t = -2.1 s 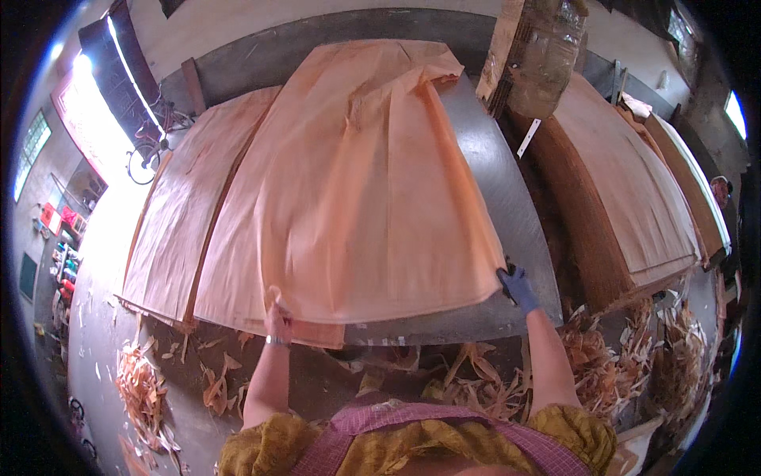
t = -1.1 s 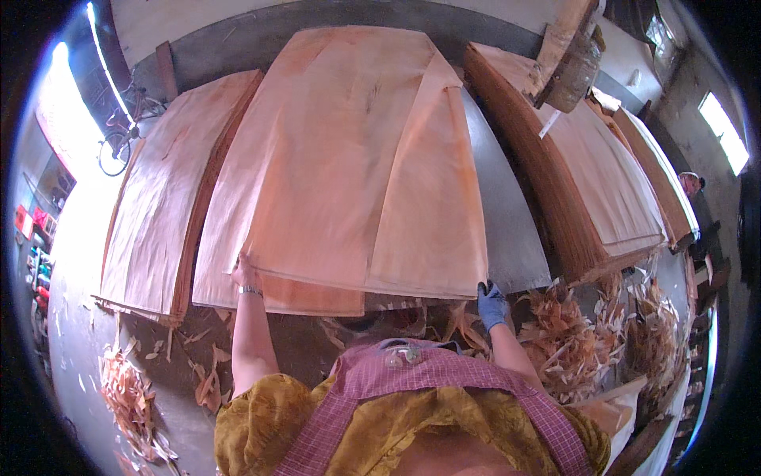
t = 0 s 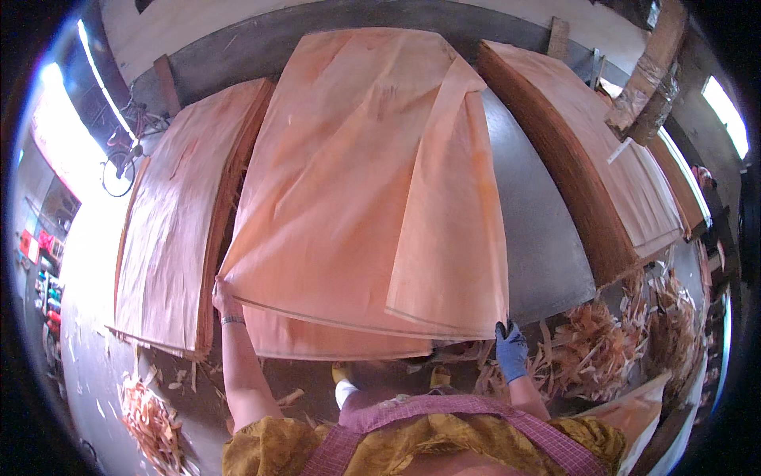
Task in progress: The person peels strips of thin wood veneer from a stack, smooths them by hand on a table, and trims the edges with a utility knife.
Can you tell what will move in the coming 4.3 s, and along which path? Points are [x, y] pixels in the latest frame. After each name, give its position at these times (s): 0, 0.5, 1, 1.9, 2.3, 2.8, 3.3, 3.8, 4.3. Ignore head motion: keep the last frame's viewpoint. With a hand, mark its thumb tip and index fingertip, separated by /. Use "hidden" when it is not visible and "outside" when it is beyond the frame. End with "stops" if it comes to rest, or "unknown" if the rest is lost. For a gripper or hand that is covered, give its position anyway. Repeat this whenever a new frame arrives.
large wood veneer sheet: [369, 190] [310, 189] [335, 204] [375, 227] [366, 220] [350, 224] [339, 224] [342, 209] [348, 209]
utility knife: [508, 325] [454, 332] [504, 301] [466, 413] [447, 424] [440, 412] [429, 399] [415, 408] [417, 407]
left hand: [215, 274]/[222, 273] [177, 265]/[186, 262] [227, 301]/[234, 298] [365, 334]/[354, 325] [397, 319]/[386, 318] [354, 310]/[360, 301] [345, 326]/[354, 321] [343, 324]/[352, 316] [324, 340]/[320, 332]
right hand: [498, 326]/[508, 325] [443, 333]/[456, 332] [501, 304]/[509, 301] [457, 418]/[453, 420] [446, 426]/[444, 425] [429, 413]/[426, 412] [421, 403]/[422, 402] [406, 410]/[402, 413] [410, 406]/[409, 411]

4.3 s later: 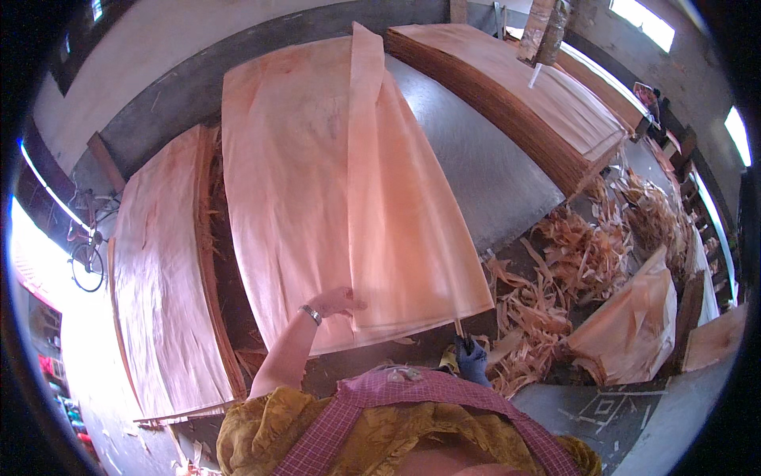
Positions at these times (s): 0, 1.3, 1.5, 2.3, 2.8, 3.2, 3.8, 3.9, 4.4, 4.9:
large wood veneer sheet: [345, 190] [341, 198] [344, 197] [344, 202] [366, 185] [351, 167] [363, 176] [363, 181] [368, 178] [384, 176]
utility knife: [466, 339] [478, 309] [482, 313] [497, 283] [554, 225] [515, 191] [524, 193] [537, 207] [551, 250] [541, 224]
left hand: [368, 305]/[359, 304] [375, 325]/[371, 333] [363, 323]/[364, 329] [351, 332]/[365, 343] [345, 332]/[355, 336] [331, 288]/[339, 296] [330, 294]/[338, 296] [341, 302]/[351, 305] [338, 315]/[347, 318] [362, 305]/[371, 312]
right hand: [460, 341]/[461, 347] [466, 311]/[488, 305] [473, 313]/[494, 308] [484, 296]/[486, 301] [546, 228]/[548, 233] [508, 193]/[512, 198] [516, 194]/[515, 197] [531, 206]/[530, 209] [548, 250]/[552, 246] [538, 224]/[539, 226]

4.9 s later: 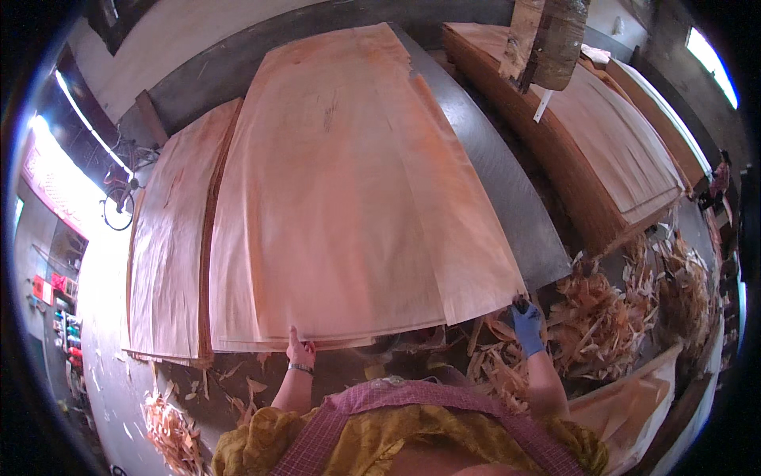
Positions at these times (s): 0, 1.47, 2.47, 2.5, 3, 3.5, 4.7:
large wood veneer sheet: [363, 196] [375, 189] [412, 158] stops
utility knife: [521, 302] [462, 286] [595, 399] [597, 401] [625, 426] [648, 423] [665, 298]
long narrow veneer piece: hidden hidden [643, 390] [643, 390] [644, 385] [642, 384] [648, 202]
left hand: [293, 325]/[302, 333] [312, 328]/[316, 334] [497, 268]/[495, 260] [511, 270]/[509, 261] [602, 312]/[605, 310] [609, 324]/[610, 324] [624, 68]/[625, 71]
right hand: [515, 303]/[519, 303] [454, 286]/[451, 292] [591, 418]/[603, 426] [592, 421]/[604, 428] [627, 415]/[627, 429] [646, 415]/[643, 418] [656, 298]/[662, 295]

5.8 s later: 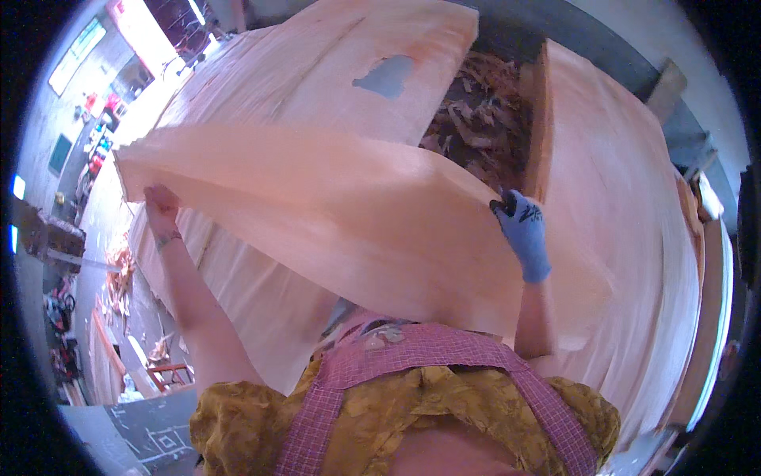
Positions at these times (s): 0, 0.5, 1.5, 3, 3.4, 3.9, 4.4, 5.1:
utility knife: [505, 196] [486, 50] [415, 24] [363, 125] [408, 115] [431, 94] [433, 49] [351, 121]
long narrow veneer piece: [363, 214] [413, 142] [404, 102] [405, 110] stops
left hand: [148, 189]/[157, 182] [257, 183]/[266, 177] [368, 153]/[364, 156] [362, 128]/[352, 126] [365, 124]/[353, 123] [380, 107]/[368, 104] [379, 109]/[367, 108] [377, 98]/[362, 101]
right hand: [495, 204]/[508, 202] [481, 54]/[485, 47] [416, 28]/[414, 26] [377, 124]/[370, 122] [421, 110]/[413, 109] [438, 87]/[431, 91] [434, 44]/[433, 48] [353, 113]/[349, 116]

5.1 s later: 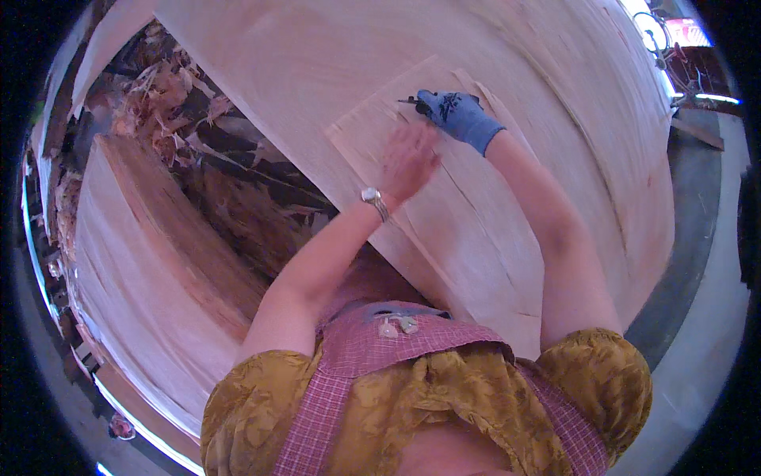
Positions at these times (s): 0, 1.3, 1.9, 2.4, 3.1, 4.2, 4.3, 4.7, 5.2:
utility knife: [413, 102] [510, 314] [566, 348] [671, 285] [680, 248] outside outside outside hidden
long narrow veneer piece: [476, 208] [476, 208] [510, 287] [609, 228] [608, 178] outside outside outside outside
left hand: [434, 157]/[430, 125] [492, 207]/[518, 183] [495, 203]/[515, 169] [514, 164]/[508, 148] [405, 92]/[387, 70] outside outside unknown
right hand: [428, 111]/[426, 103] [508, 331]/[517, 321] [567, 352]/[572, 348] [659, 293]/[662, 286] [668, 259]/[671, 251] outside outside outside unknown

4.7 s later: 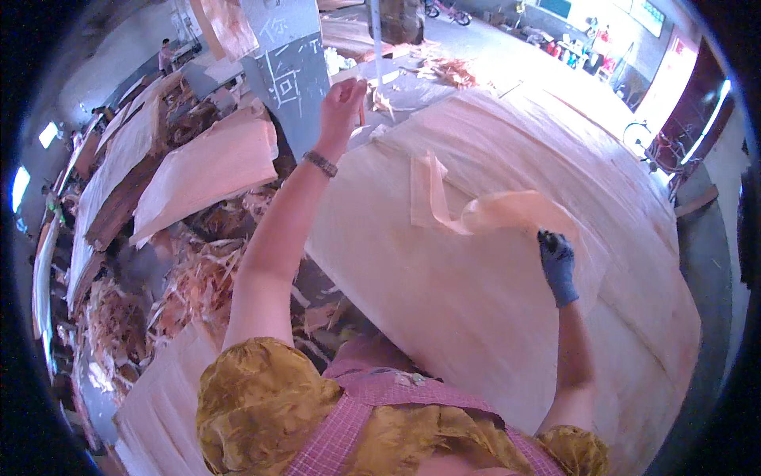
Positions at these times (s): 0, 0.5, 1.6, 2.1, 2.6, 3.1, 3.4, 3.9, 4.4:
utility knife: [546, 238] [429, 57] [485, 273] [544, 410] [527, 406] [578, 420] [566, 416] [562, 459] [560, 454]
long narrow veneer piece: [487, 212] [529, 211] stops
white tape strip: [377, 48] [401, 79] [416, 264] [503, 394] [504, 401] [545, 424] [546, 426] [551, 466] [554, 458]
left hand: [364, 84]/[362, 84] [393, 103]/[396, 108] [479, 182]/[504, 203] [557, 370]/[551, 364] [540, 359]/[547, 351] [547, 379]/[560, 373] [566, 407]/[577, 404] [563, 457]/[576, 454] [562, 449]/[575, 446]
right hand: [543, 237]/[546, 243] [416, 66]/[421, 69] [460, 270]/[479, 261] [537, 402]/[535, 396] [520, 403]/[516, 399] [568, 419]/[566, 416] [564, 421]/[562, 419] [558, 459]/[556, 456] [557, 454]/[554, 450]

